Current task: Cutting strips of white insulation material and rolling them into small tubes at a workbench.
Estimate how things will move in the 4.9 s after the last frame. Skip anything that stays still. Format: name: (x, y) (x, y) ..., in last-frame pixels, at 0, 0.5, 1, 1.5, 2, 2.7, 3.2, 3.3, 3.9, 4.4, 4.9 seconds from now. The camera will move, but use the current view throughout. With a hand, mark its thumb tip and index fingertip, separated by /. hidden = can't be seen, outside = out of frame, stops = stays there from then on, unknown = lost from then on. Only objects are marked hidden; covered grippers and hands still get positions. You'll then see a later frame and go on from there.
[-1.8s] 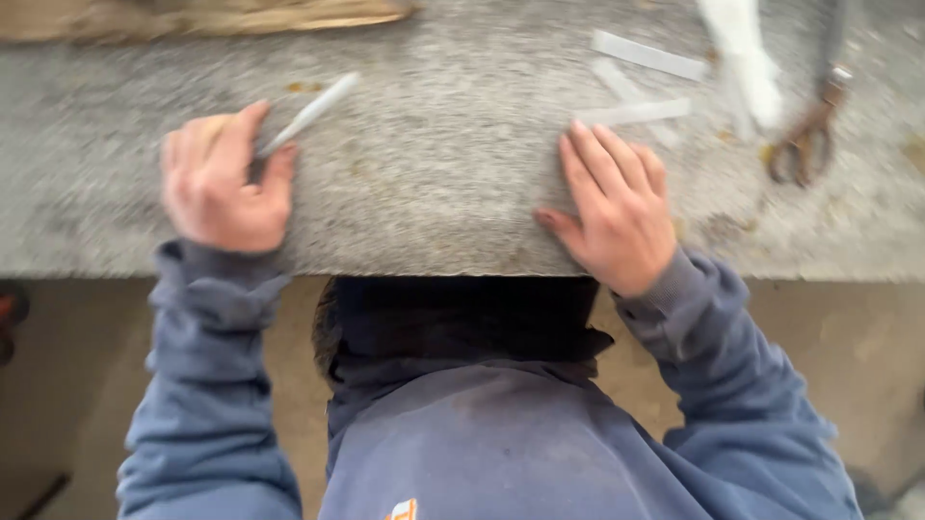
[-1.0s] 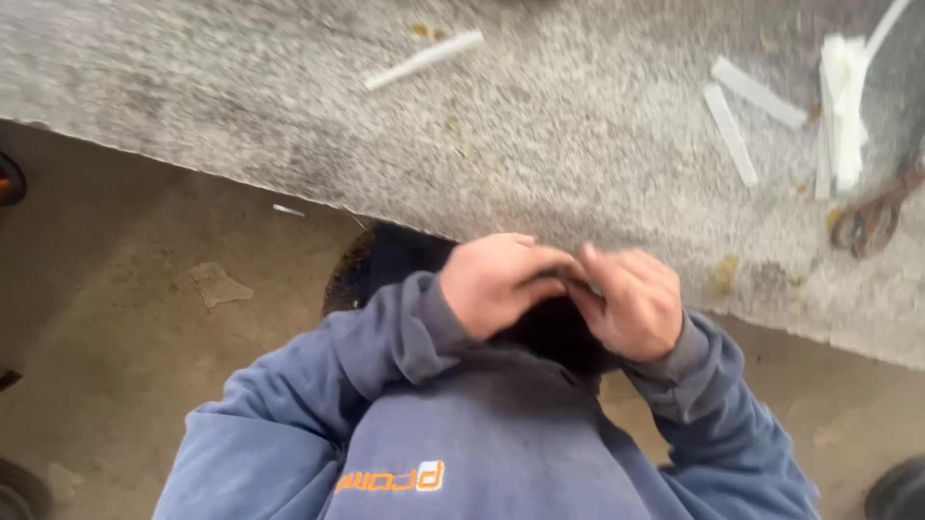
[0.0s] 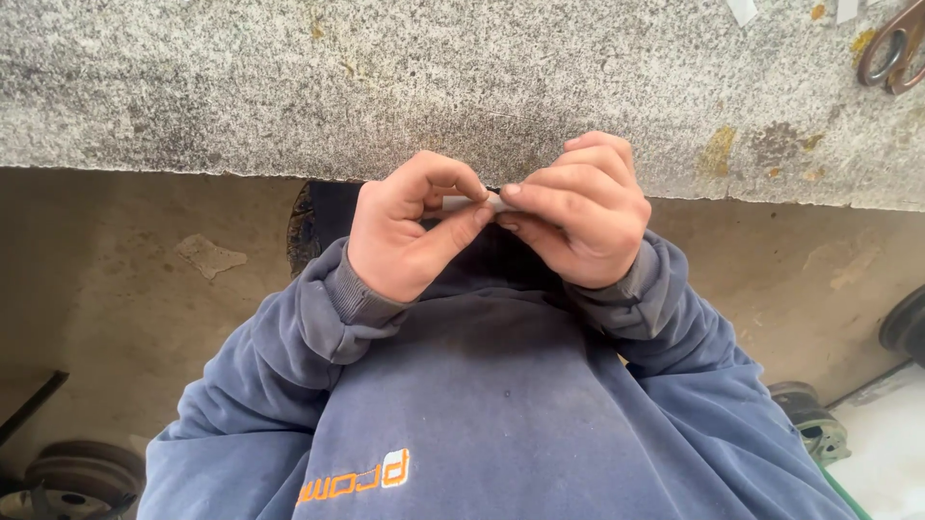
white insulation strip: (488, 204) (493, 207) (481, 213) (473, 207) (475, 216) (526, 185) (462, 203) (463, 199) (465, 191) (467, 205) (487, 220)
left hand: (483, 211)/(476, 189) (479, 217)/(477, 197) (468, 212)/(463, 200) (424, 208)/(433, 195) (428, 217)/(418, 205) (471, 232)/(464, 205) (452, 219)/(452, 184) (452, 214)/(447, 186) (454, 198)/(453, 178) (449, 206)/(447, 194) (445, 219)/(445, 201)
right hand: (497, 219)/(511, 191) (498, 208)/(500, 186) (502, 209)/(496, 198) (510, 204)/(508, 192) (518, 208)/(533, 191) (534, 196)/(532, 180) (482, 210)/(476, 184) (477, 208)/(475, 177) (472, 194)/(473, 175) (483, 205)/(478, 187) (519, 223)/(522, 201)

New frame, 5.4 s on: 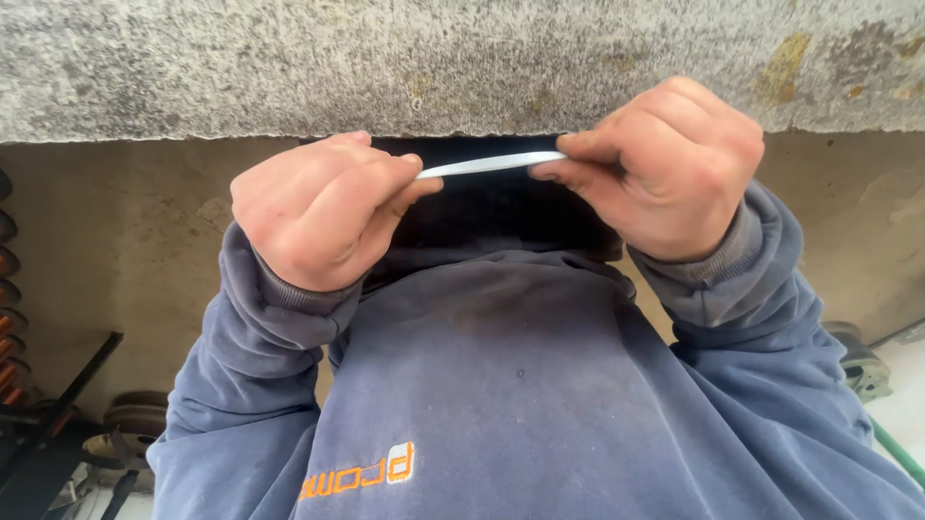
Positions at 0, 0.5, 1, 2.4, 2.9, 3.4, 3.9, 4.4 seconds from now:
white insulation strip: (491, 165) (449, 167) (457, 80) hidden hidden hidden hidden hidden
white insulation strip: outside outside outside (498, 185) (486, 183) (489, 197) (507, 212) (545, 94)
left hand: (432, 175)/(405, 161) (444, 176)/(425, 151) (362, 98)/(374, 83) (488, 180)/(490, 156) (486, 187)/(478, 169) (443, 205)/(445, 196) (423, 205)/(411, 204) (495, 173)/(475, 150)
right hand: (547, 160)/(584, 136) (480, 171)/(480, 141) (523, 108)/(557, 26) (515, 178)/(519, 144) (512, 172)/(510, 153) (536, 185)/(542, 173) (570, 176)/(609, 167) (551, 113)/(541, 91)

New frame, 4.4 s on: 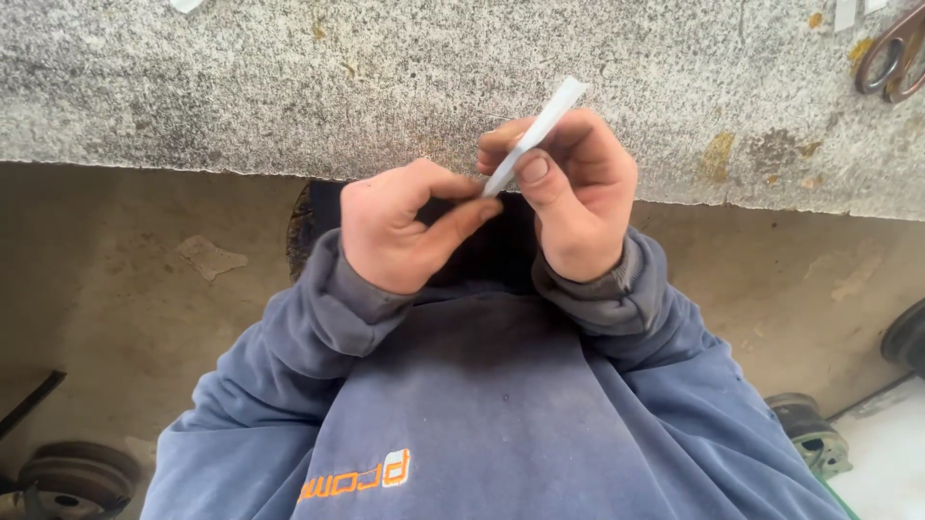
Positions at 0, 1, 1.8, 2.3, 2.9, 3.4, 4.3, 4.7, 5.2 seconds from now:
white insulation strip: (532, 136) (485, 182) (493, 202) (504, 201) (480, 178) (476, 162) outside stops
white insulation strip: hidden hidden hidden hidden hidden hidden (491, 136) (493, 174) (492, 175)
left hand: (487, 204)/(472, 184) (474, 192)/(473, 172) (466, 205)/(469, 194) (462, 205)/(452, 196) (451, 193)/(442, 173) (428, 178)/(433, 159) outside (476, 189)/(478, 156) (474, 183)/(478, 156)
right hand: (534, 155)/(527, 140) (496, 186)/(498, 164) (517, 209)/(522, 189) (540, 209)/(551, 189) (511, 193)/(516, 163) (537, 171)/(510, 142) (528, 163)/(506, 125) (513, 174)/(515, 168) (500, 191)/(507, 157)

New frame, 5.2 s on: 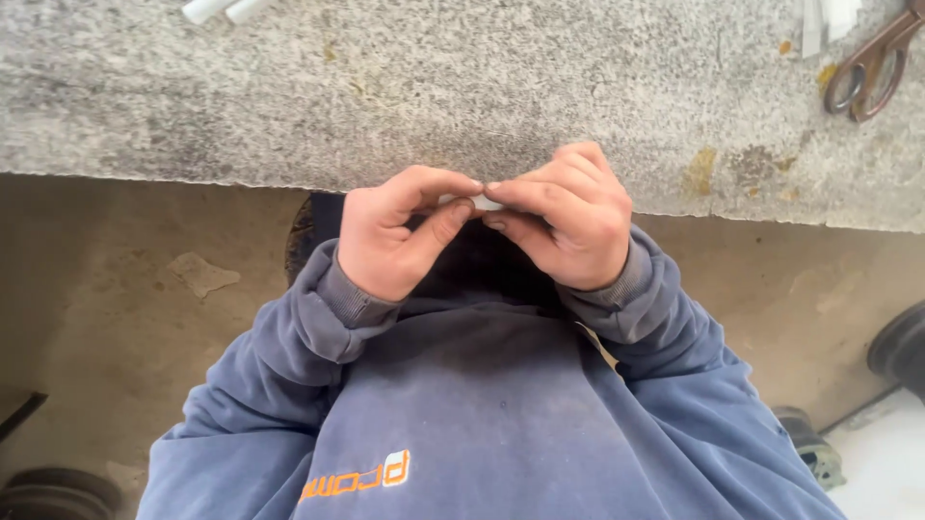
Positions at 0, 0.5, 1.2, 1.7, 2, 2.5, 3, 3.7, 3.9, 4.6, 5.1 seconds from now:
white insulation strip: (484, 202) (491, 212) (482, 201) (480, 233) (486, 231) (461, 223) (482, 317) (508, 225) (508, 214) (477, 216) (475, 220)
left hand: (467, 209)/(471, 184) (478, 221)/(475, 201) (465, 204)/(464, 190) (420, 231)/(435, 223) (427, 226)/(430, 222) (455, 227)/(434, 223) (447, 326)/(424, 316) (476, 265)/(453, 263) (487, 254)/(473, 219) (469, 229)/(467, 206) (466, 225)/(464, 212)
right hand: (491, 216)/(498, 186) (492, 226)/(501, 191) (495, 206)/(493, 188) (512, 240)/(519, 220) (517, 233)/(544, 222) (466, 230)/(467, 204) (500, 306)/(492, 294) (514, 224)/(505, 205) (511, 221)/(499, 209) (487, 220)/(487, 202) (481, 220)/(485, 209)

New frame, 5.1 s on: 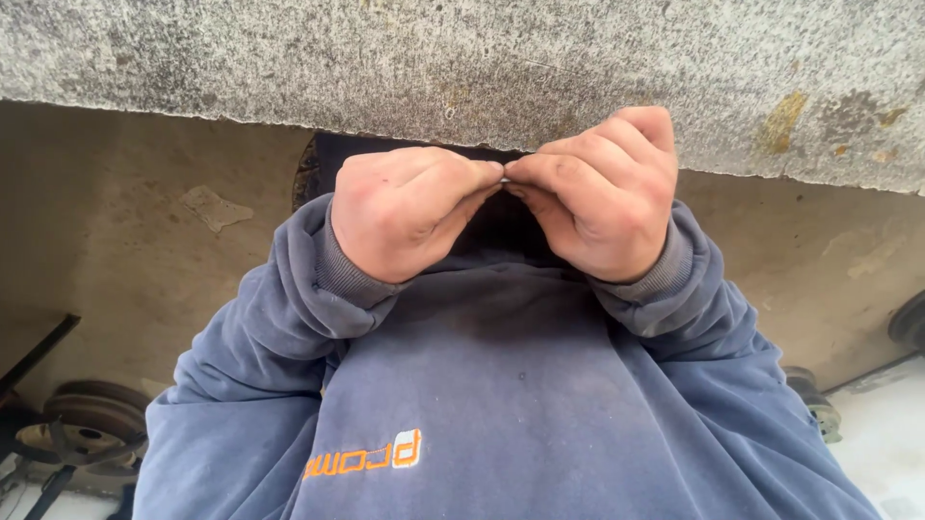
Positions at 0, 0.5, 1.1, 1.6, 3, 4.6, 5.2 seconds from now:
white insulation strip: (504, 181) (549, 161) (548, 241) (537, 256) (517, 192) hidden hidden
left hand: (493, 187)/(491, 171) (427, 180)/(442, 172) (535, 243)/(484, 239) (515, 258)/(456, 257) (477, 201)/(488, 182) outside (575, 157)/(591, 66)
right hand: (512, 179)/(518, 167) (582, 173)/(587, 168) (558, 233)/(558, 214) (562, 255)/(568, 240) (531, 207)/(537, 177) unknown

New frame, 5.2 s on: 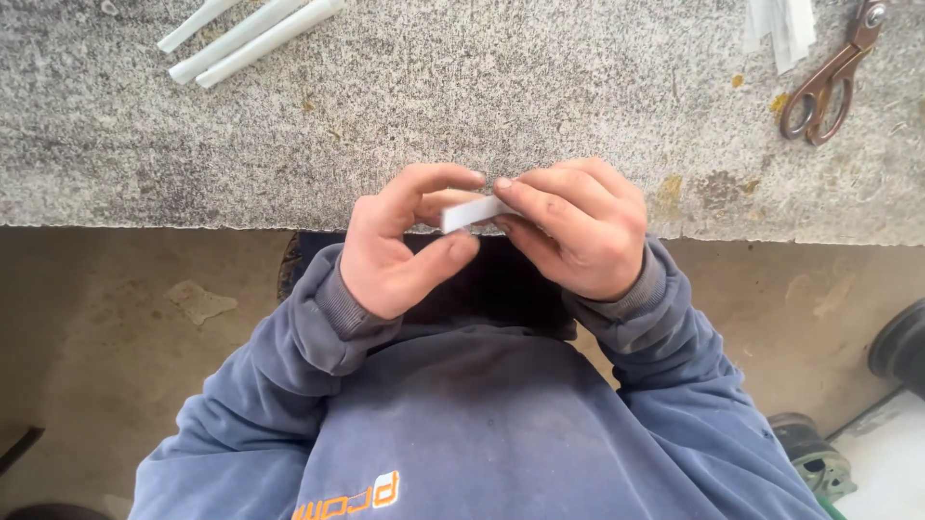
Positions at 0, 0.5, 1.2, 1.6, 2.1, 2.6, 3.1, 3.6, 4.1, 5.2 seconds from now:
white insulation strip: (480, 212) (475, 217) (484, 225) (481, 224) (471, 222) (467, 225) (466, 259) (469, 254) (484, 231) (461, 214)
left hand: (471, 238)/(473, 175) (472, 228)/(459, 203) (475, 233)/(471, 216) (473, 232)/(468, 208) (465, 234)/(459, 211) (456, 233)/(448, 215) (429, 262)/(438, 245) (418, 253)/(417, 238) (428, 234)/(416, 224) (445, 225)/(447, 200)
right hand: (509, 213)/(504, 183) (489, 233)/(494, 203) (492, 234)/(496, 211) (487, 236)/(491, 212) (480, 225)/(482, 208) (485, 224)/(484, 210) (489, 258)/(489, 243) (505, 253)/(516, 242) (513, 224)/(557, 225) (470, 223)/(476, 190)

